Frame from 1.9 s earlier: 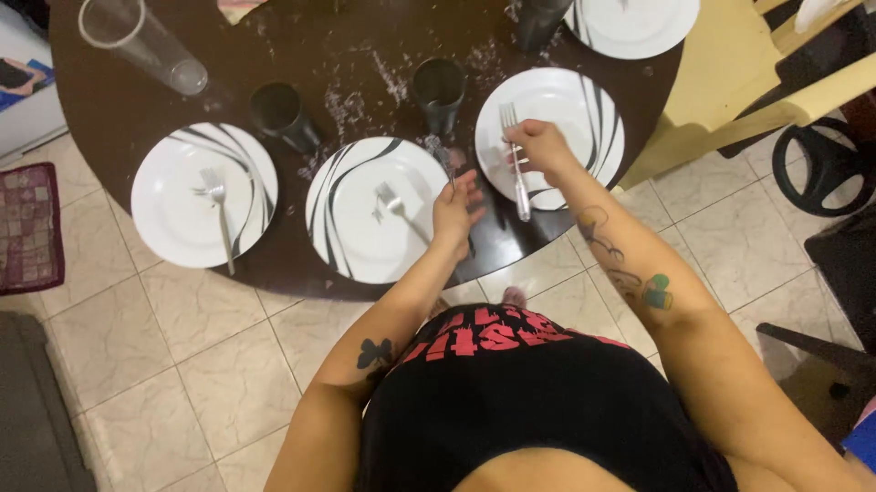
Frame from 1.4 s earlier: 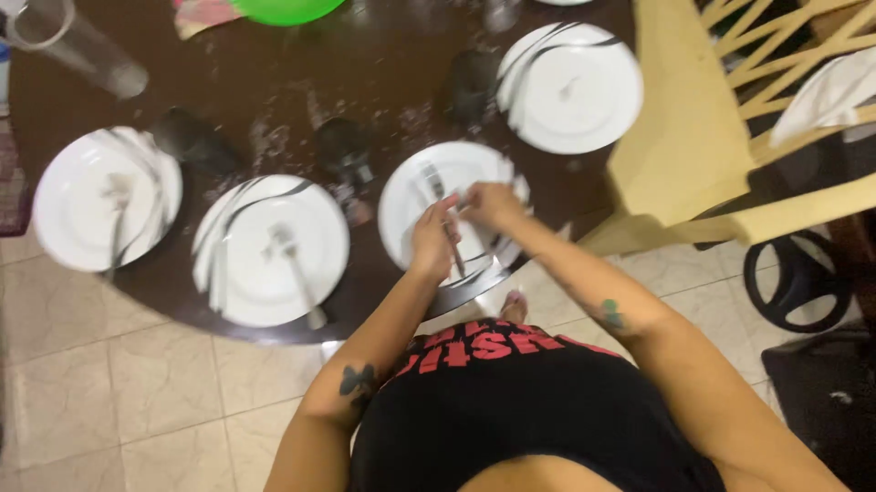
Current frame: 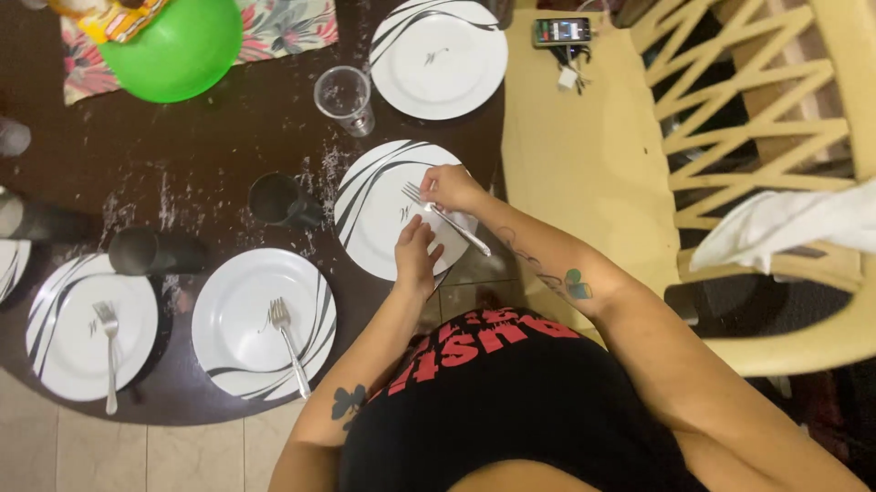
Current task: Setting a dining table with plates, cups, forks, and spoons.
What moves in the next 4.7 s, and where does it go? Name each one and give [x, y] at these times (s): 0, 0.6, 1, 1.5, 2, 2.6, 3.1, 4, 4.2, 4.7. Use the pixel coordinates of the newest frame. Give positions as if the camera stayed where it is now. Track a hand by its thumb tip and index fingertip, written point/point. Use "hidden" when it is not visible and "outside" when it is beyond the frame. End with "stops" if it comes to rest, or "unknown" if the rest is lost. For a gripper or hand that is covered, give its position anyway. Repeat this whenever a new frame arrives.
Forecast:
silver fork: [445, 219] [405, 253] [364, 288] [283, 359] hidden hidden hidden hidden hidden hidden
left hand: [425, 227]/[423, 215] [408, 218]/[414, 209] [200, 346]/[260, 267] outside outside outside outside outside outside outside
right hand: [423, 198]/[424, 194] [416, 203]/[416, 199] [386, 156]/[313, 213] [114, 310]/outside outside outside outside outside outside outside

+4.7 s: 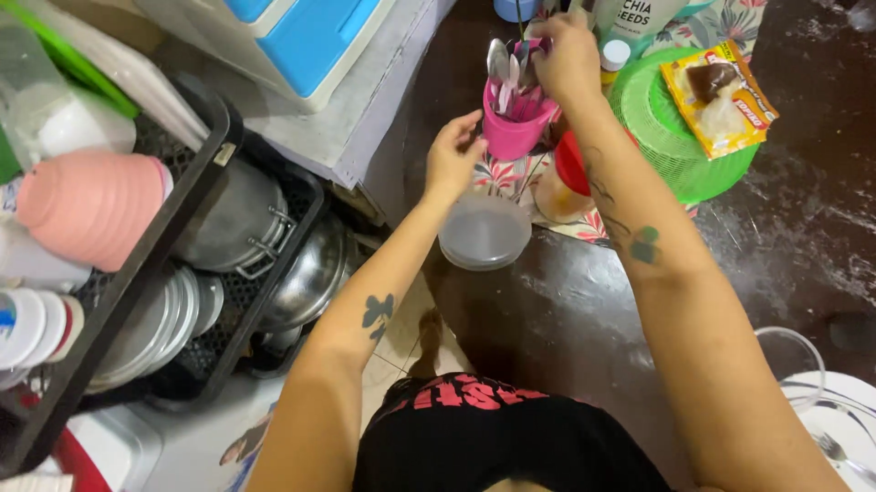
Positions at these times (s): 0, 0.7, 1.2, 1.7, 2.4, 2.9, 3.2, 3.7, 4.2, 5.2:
bunch of metal spoons: [509, 71] [513, 83] [515, 84] [498, 59] [489, 65] [449, 63] [459, 72] [458, 85] [326, 9] outside
left hand: [486, 144]/[479, 116] [500, 84]/[490, 69] [516, 67]/[501, 74] [504, 68]/[514, 81] [521, 98]/[511, 65] [458, 49]/[467, 77] [463, 61]/[471, 84] [463, 71]/[477, 79] outside outside
right hand: [538, 55]/[539, 31] [519, 67]/[522, 50] [516, 91]/[519, 57] [511, 41]/[520, 25] [533, 74]/[538, 64] [518, 49]/[528, 51] [520, 76]/[527, 78] [497, 71]/[506, 70] outside outside

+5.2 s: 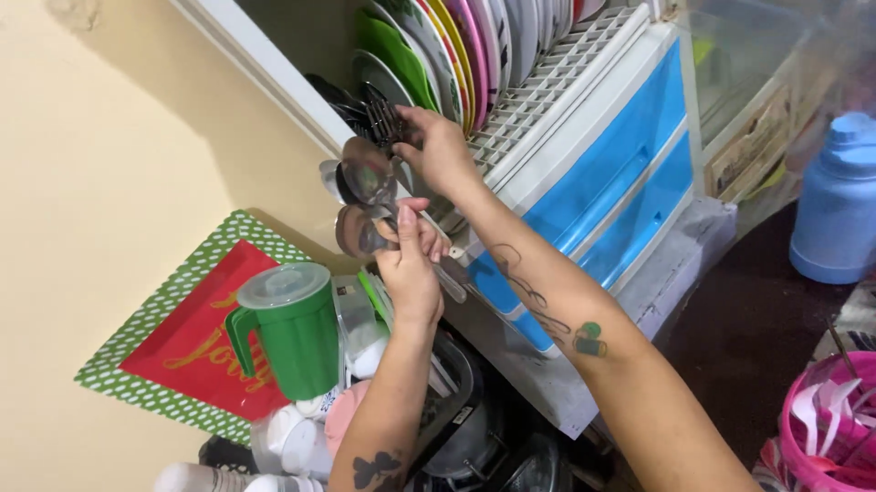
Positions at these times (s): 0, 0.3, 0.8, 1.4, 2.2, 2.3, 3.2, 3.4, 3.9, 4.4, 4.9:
silver fork: hidden hidden hidden [385, 85] [563, 402] [621, 463] outside hidden hidden hidden hidden
bunch of metal spoons: [390, 205] [395, 205] [401, 208] [398, 213] [529, 402] [575, 447] outside outside outside hidden hidden
left hand: [402, 209]/[422, 207] [409, 204]/[429, 203] [416, 206]/[435, 205] [413, 212]/[433, 196] [544, 411]/[564, 416] [593, 464]/[600, 481] outside outside outside unknown
right hand: [396, 149]/[398, 107] [391, 129]/[397, 88] [381, 112]/[375, 100] [399, 8]/[386, 16] [575, 418]/[569, 391] [602, 487]/[604, 463] outside unknown

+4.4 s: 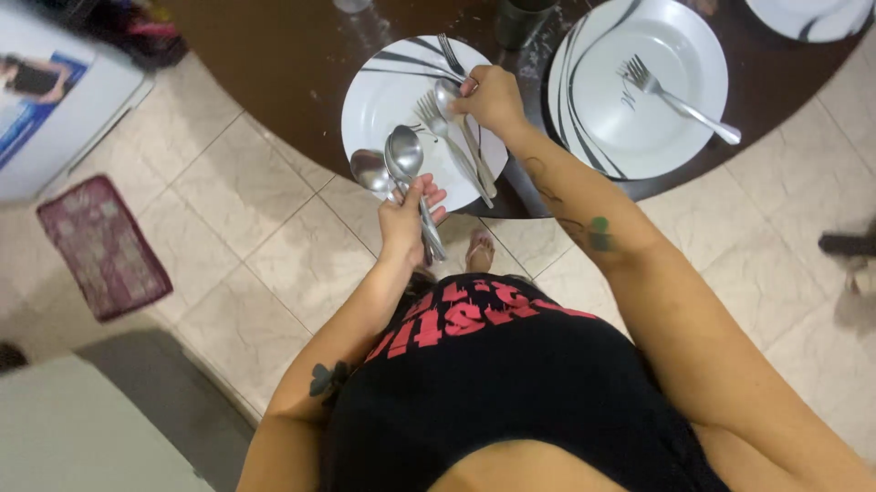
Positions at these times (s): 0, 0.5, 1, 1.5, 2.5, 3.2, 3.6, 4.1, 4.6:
silver fork: [463, 85] [544, 77] outside outside outside outside outside outside outside
bunch of metal spoons: [407, 189] [480, 165] [617, 102] [689, 79] outside outside outside outside outside
silver spoon: [464, 134] [462, 113] stops
silver spoon: hidden hidden [662, 51] [690, 41] stops
left hand: [417, 179]/[428, 178] [491, 158]/[498, 149] [635, 86]/[632, 76] [704, 57]/[698, 64] outside outside outside outside outside
right hand: [451, 109]/[469, 99] [494, 98]/[507, 98] [664, 15]/[668, 10] outside outside outside outside outside outside

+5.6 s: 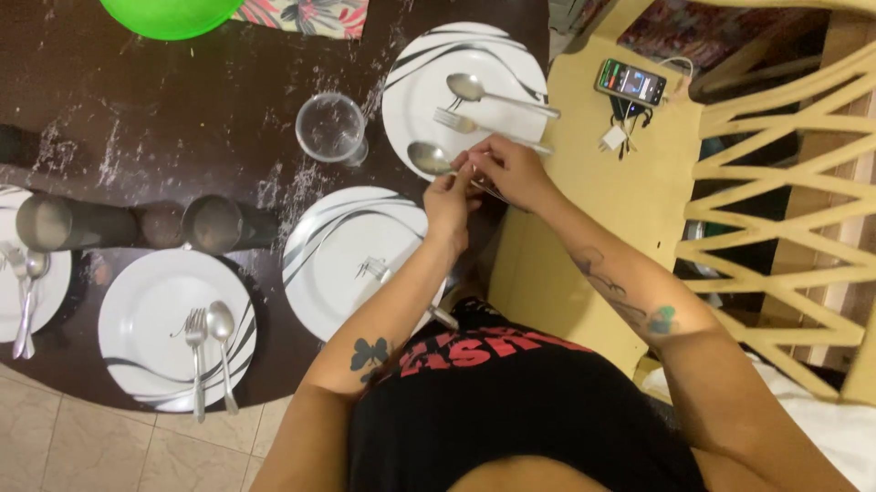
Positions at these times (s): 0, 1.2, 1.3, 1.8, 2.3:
silver spoon: [463, 175] [439, 222] [441, 219] [440, 250] [440, 250]
left hand: [466, 166]/[471, 157] [447, 259]/[440, 215] [446, 259]/[439, 214] [446, 254]/[433, 204] [322, 230]/[346, 186]
right hand: [474, 158]/[476, 158] [453, 236]/[455, 229] [453, 238]/[456, 229] [451, 214]/[455, 206] [415, 175]/[378, 177]

